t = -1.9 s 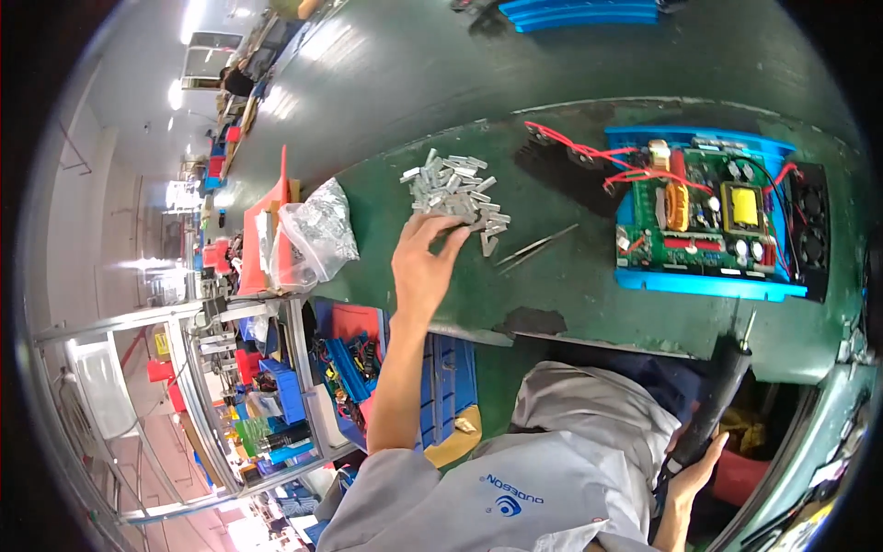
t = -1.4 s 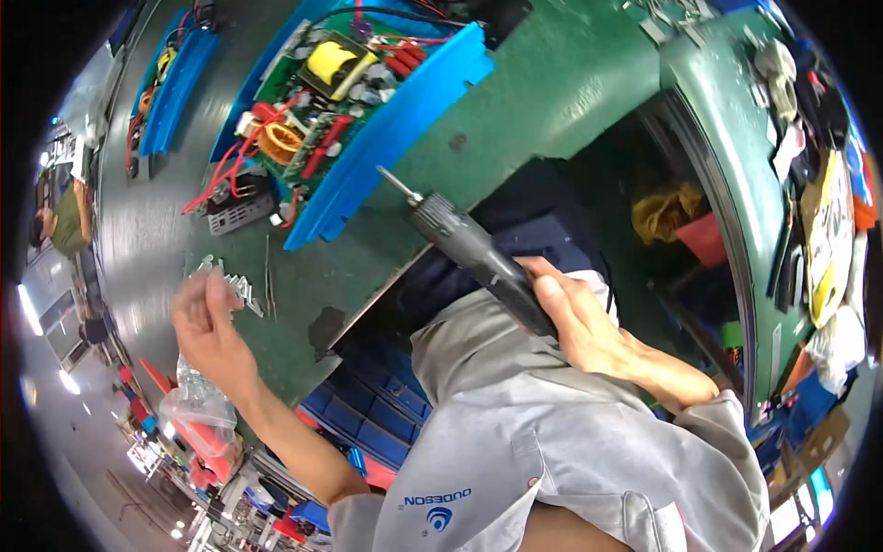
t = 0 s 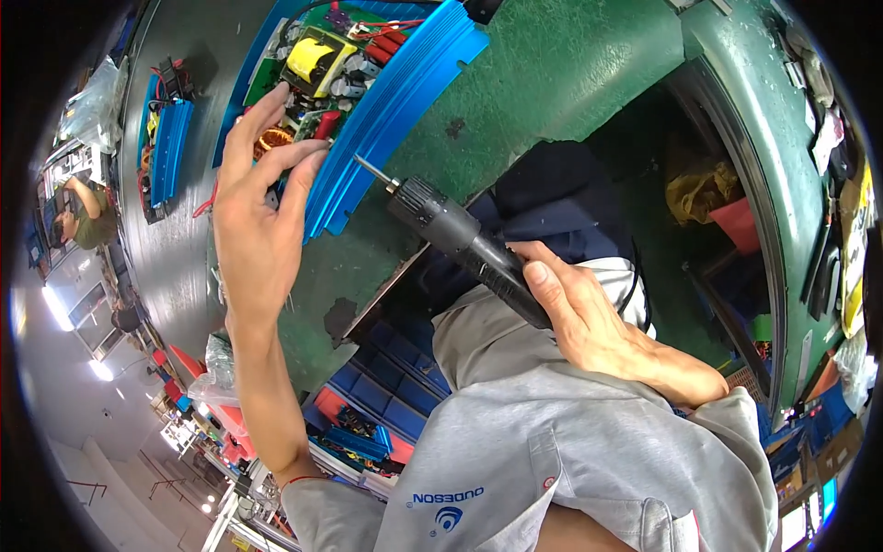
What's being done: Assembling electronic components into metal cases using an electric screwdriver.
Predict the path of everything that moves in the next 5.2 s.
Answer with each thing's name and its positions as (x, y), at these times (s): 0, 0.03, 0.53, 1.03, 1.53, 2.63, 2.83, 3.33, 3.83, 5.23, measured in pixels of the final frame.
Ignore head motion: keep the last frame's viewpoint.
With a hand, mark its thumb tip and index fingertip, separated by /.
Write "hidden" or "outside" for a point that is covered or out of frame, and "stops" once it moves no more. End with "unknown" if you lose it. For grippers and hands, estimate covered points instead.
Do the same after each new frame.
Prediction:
black electric screwdriver: (466, 246) (465, 246) (501, 259) (522, 260) (540, 255) (577, 183) (578, 184) (662, 107) (657, 3) outside
blue metal case with circuit board: (345, 97) (343, 96) (305, 81) (258, 90) (225, 108) (71, 142) stops
blue metal case with circuit board: (164, 145) (164, 145) (164, 145) (164, 145) (164, 145) (163, 200) (165, 197) (283, 113) (334, 94) (309, 111)
right hand: (527, 265)/(502, 257) (527, 264)/(504, 256) (553, 231)/(491, 294) (570, 247)/(515, 288) (572, 247)/(518, 294) (620, 210)/(593, 201) (625, 206)/(596, 197) (714, 138)/(656, 137) (659, 43)/(681, 9) (548, 21)/(535, 10)

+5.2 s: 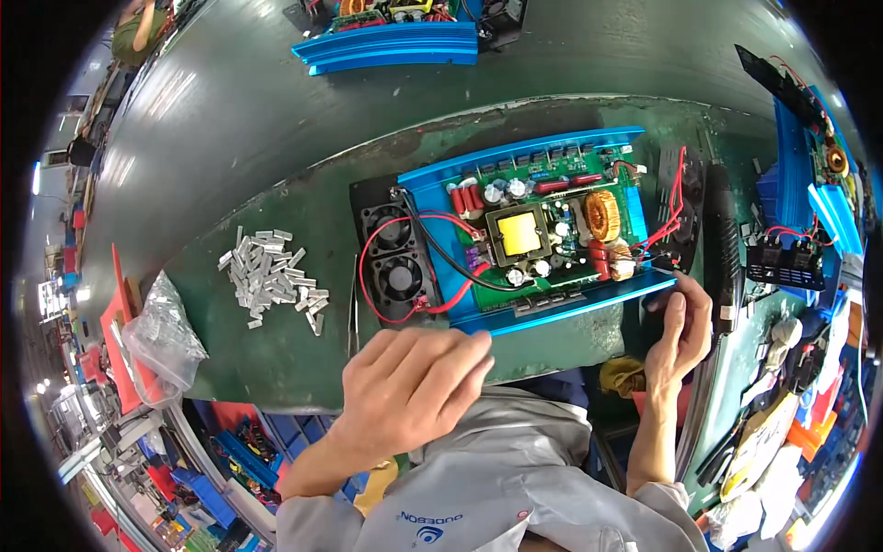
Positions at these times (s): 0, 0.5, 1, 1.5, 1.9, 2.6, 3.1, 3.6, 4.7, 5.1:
black electric screwdriver: (722, 246) (722, 246) (722, 246) (722, 246) (722, 246) (722, 246) (722, 246) (722, 246) (547, 401) (545, 392)
metal tweezers: (352, 306) (352, 306) (357, 298) (361, 290) (340, 360) (329, 353) (318, 349) (397, 346) (472, 296) (469, 295)
small silver metal bar: hidden hidden hidden hidden hidden hidden (391, 350) (485, 357) hidden hidden
left hand: (473, 364)/(479, 336) (453, 349)/(452, 333) (464, 346)/(463, 330) (367, 319)/(338, 307) (345, 364)/(333, 360) (338, 360)/(347, 348) (317, 362)/(312, 336) (419, 361)/(406, 342) (501, 292)/(497, 275) (501, 290)/(496, 276)
right hand: (676, 295)/(672, 278) (626, 317)/(647, 302) (637, 302)/(652, 282) (603, 308)/(613, 283) (294, 305)/(280, 285) (302, 296)/(289, 295) (411, 349)/(385, 342) (519, 351)/(502, 333) (534, 452)/(553, 409) (536, 442)/(555, 399)

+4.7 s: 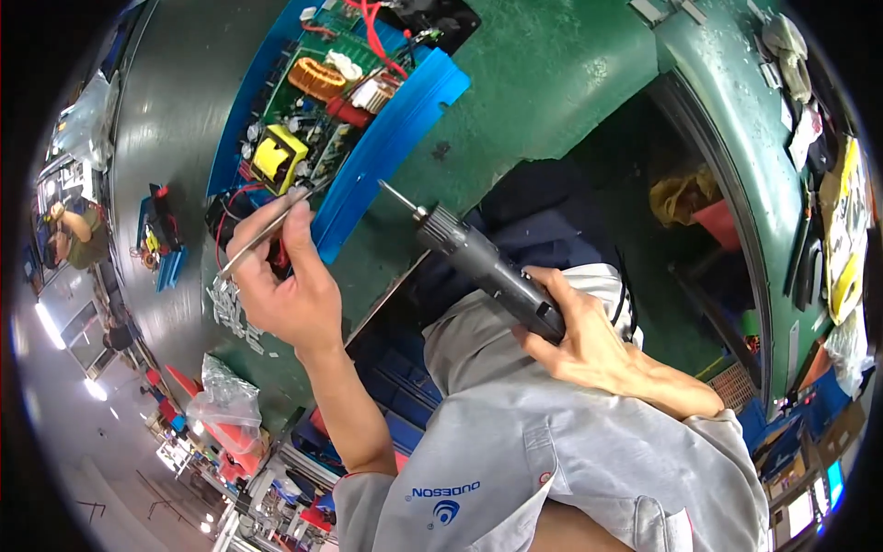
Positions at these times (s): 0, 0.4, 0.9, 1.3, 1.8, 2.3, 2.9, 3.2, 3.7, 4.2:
black electric screwdriver: (488, 270) (469, 262) (470, 269) (468, 267) (509, 282) (522, 279) (495, 290) (491, 292) (489, 291) (502, 277)
metal tweezers: (269, 230) (268, 231) (272, 232) (257, 231) (311, 234) (321, 244) (213, 332) (256, 321) (307, 309) (365, 237)
left hand: (289, 208)/(271, 200) (291, 205)/(272, 201) (292, 209)/(271, 206) (285, 206)/(269, 203) (326, 216)/(302, 213) (341, 215)/(310, 213) (255, 273)/(258, 240) (313, 273)/(290, 268) (324, 270)/(301, 264) (356, 230)/(333, 191)
right hand: (523, 338)/(521, 275) (511, 326)/(506, 263) (535, 285)/(504, 279) (530, 268)/(493, 300) (566, 265)/(506, 321) (581, 258)/(511, 323) (521, 354)/(502, 329) (516, 360)/(502, 328) (509, 359)/(503, 327) (567, 273)/(515, 312)

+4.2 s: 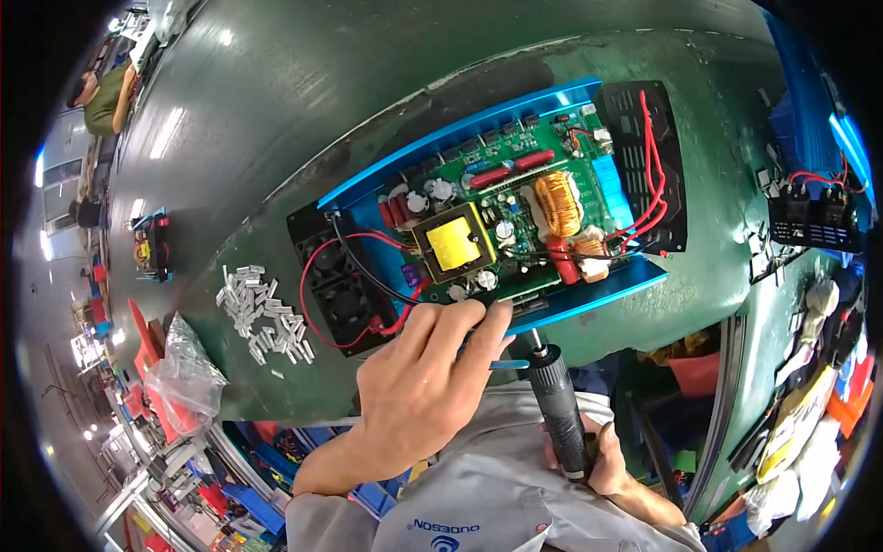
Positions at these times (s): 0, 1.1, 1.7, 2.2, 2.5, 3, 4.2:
black electric screwdriver: (559, 410) (727, 329) (756, 213) (756, 213) (756, 213) (756, 213) (533, 399)
metal tweezers: (505, 364) hidden hidden (407, 431) (414, 358) (428, 350) (380, 323)
small silver metal bar: (277, 374) (277, 374) (277, 374) (531, 330) (523, 318) (533, 308) hidden
left hand: (487, 345)/(493, 307) (291, 369)/(276, 359) (339, 386)/(331, 384) (327, 434)/(428, 392) (429, 367)/(423, 330) (440, 359)/(435, 332) (404, 305)/(385, 293)
right hand: (610, 427)/(539, 426) (732, 362)/(703, 338) (521, 382)/(506, 361) (521, 377)/(519, 359) (534, 365)/(527, 347) (603, 334)/(605, 320) (525, 444)/(546, 400)

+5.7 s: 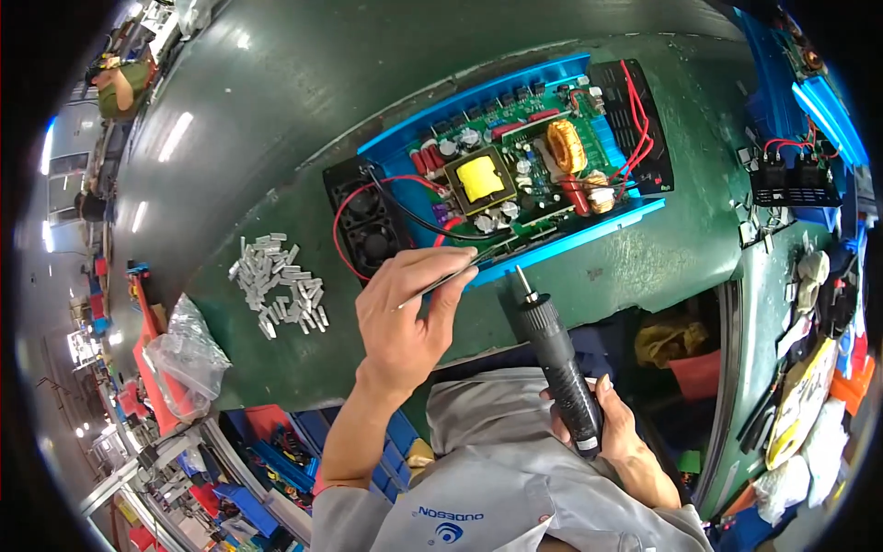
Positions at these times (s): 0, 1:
metal tweezers: (444, 279) (506, 315)
left hand: (465, 271)/(455, 259) (480, 299)/(486, 258)
right hand: (608, 370)/(539, 396) (597, 402)/(551, 412)

